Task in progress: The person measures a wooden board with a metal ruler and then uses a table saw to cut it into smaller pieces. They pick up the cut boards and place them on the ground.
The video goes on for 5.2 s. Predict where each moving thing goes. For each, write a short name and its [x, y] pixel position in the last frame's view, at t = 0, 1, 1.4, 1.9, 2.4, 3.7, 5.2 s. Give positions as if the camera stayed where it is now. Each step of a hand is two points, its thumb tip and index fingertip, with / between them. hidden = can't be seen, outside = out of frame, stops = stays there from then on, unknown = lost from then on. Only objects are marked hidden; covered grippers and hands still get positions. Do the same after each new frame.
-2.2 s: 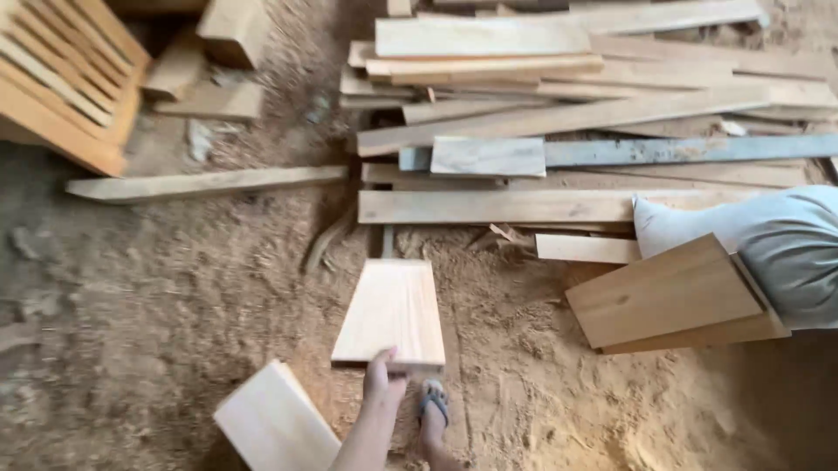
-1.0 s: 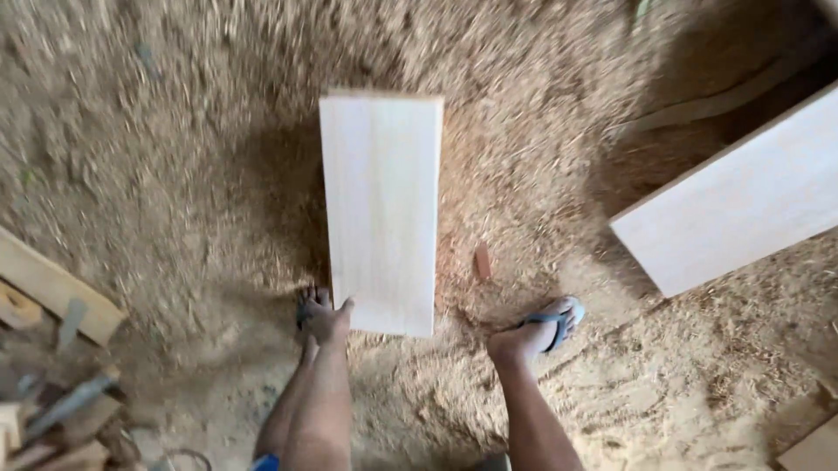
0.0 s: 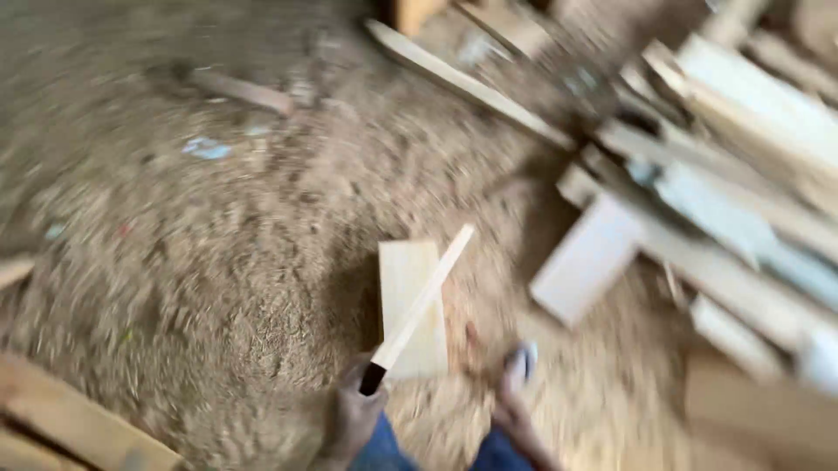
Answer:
wide yellow-streaked wooden board: [422, 301] outside outside hidden hidden outside outside
left hand: [382, 388]/[381, 357] outside outside outside outside outside outside
right hand: [493, 407]/[495, 395] outside outside outside outside outside outside

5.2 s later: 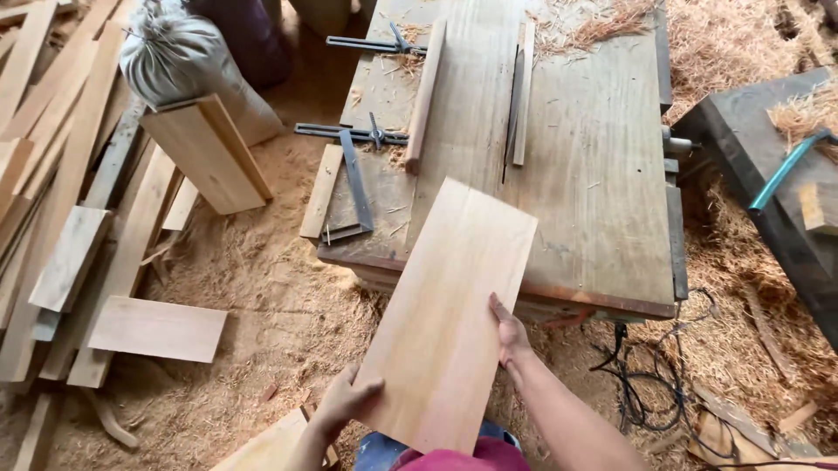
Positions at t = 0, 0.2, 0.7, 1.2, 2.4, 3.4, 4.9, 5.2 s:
wide yellow-streaked wooden board: [448, 311] [446, 326] [447, 298] [447, 267] [439, 236] [435, 234] [433, 227] [437, 227]
left hand: [371, 370]/[375, 371] [384, 386]/[375, 373] [382, 349]/[379, 367] [387, 326]/[385, 341] [378, 303]/[371, 287] [376, 298]/[371, 283] [377, 288]/[371, 273] [378, 286]/[372, 271]
right hand: [494, 294]/[478, 298] [485, 300]/[478, 307] [477, 275]/[499, 250] [466, 246]/[488, 223] [459, 222]/[480, 201] [455, 219]/[478, 198] [456, 211]/[480, 192] [459, 211]/[483, 191]

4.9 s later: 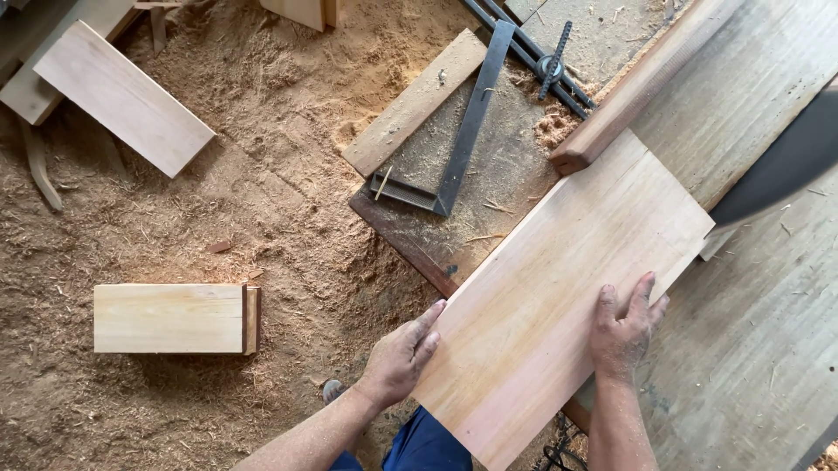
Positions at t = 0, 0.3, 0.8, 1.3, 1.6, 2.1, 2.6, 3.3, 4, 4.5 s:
wide yellow-streaked wooden board: [560, 296] [566, 300] [570, 323] [578, 305] [586, 304] [592, 296] [592, 297] [625, 269] [624, 256] [634, 239]
left hand: [437, 337]/[439, 302] [440, 336]/[441, 300] [573, 371]/[596, 327] [592, 347]/[604, 300] [598, 343]/[610, 297] [606, 337]/[618, 291] [601, 359]/[608, 311] [617, 337]/[632, 297] [623, 319]/[637, 279] [624, 305]/[642, 265]
right hand: [603, 288]/[654, 278] [607, 289]/[656, 279] [613, 301]/[663, 285] [604, 335]/[662, 332] [611, 330]/[667, 328] [617, 324]/[673, 324] [619, 320]/[674, 318] [622, 332]/[671, 327] [622, 317]/[672, 313] [616, 321]/[662, 317]

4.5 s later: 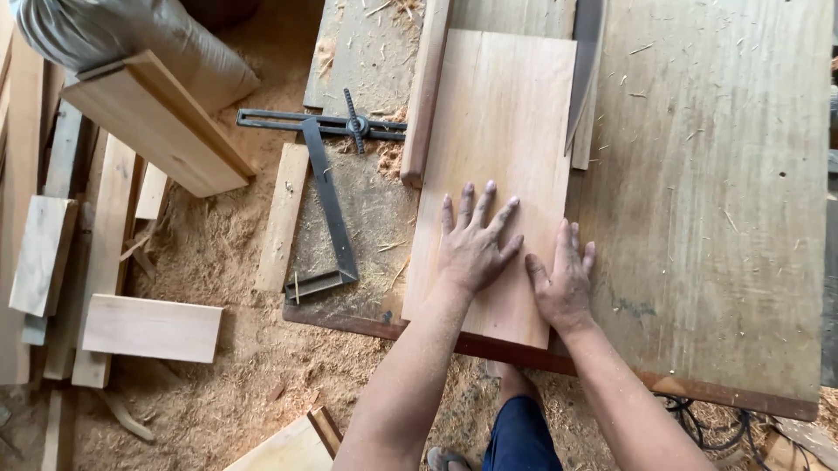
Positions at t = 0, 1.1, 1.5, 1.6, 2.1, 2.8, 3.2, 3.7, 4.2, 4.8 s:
wide yellow-streaked wooden board: [492, 183] [497, 165] [505, 160] [510, 157] [509, 147] [523, 141] [541, 123] [544, 96] [552, 70] [552, 49]
left hand: [522, 239]/[514, 198] [527, 236]/[513, 185] [509, 324]/[515, 249] [511, 321]/[515, 246] [504, 306]/[514, 233] [507, 294]/[520, 221] [509, 279]/[526, 204] [521, 254]/[530, 179] [521, 230]/[531, 148] [525, 206]/[535, 128]
right hand: [528, 256]/[571, 224] [530, 255]/[570, 221] [533, 250]/[573, 216] [534, 247]/[575, 213] [537, 308]/[567, 262] [545, 290]/[569, 248] [623, 291]/[664, 257] [642, 286]/[676, 257] [648, 283]/[675, 254] [654, 282]/[677, 250]

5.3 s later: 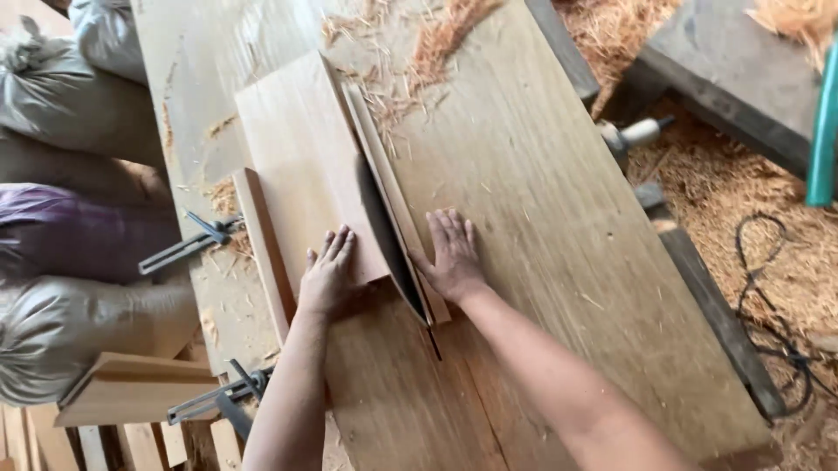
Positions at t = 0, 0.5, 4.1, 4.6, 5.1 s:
wide yellow-streaked wooden board: [312, 177] [301, 138] outside outside hidden
metal try square ruler: [234, 416] [234, 416] [234, 416] [234, 416] [259, 391]
left hand: [372, 282]/[346, 229] [360, 247]/[340, 194] outside outside unknown

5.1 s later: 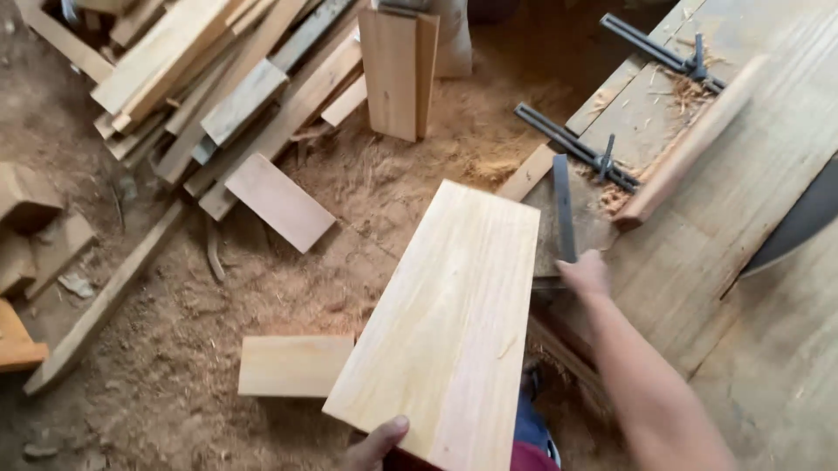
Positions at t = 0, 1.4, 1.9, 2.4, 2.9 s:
wide yellow-streaked wooden board: hidden [505, 373] [492, 381] stops
metal try square ruler: [564, 212] outside outside stops
right hand: [558, 261]/[581, 259] outside outside outside outside

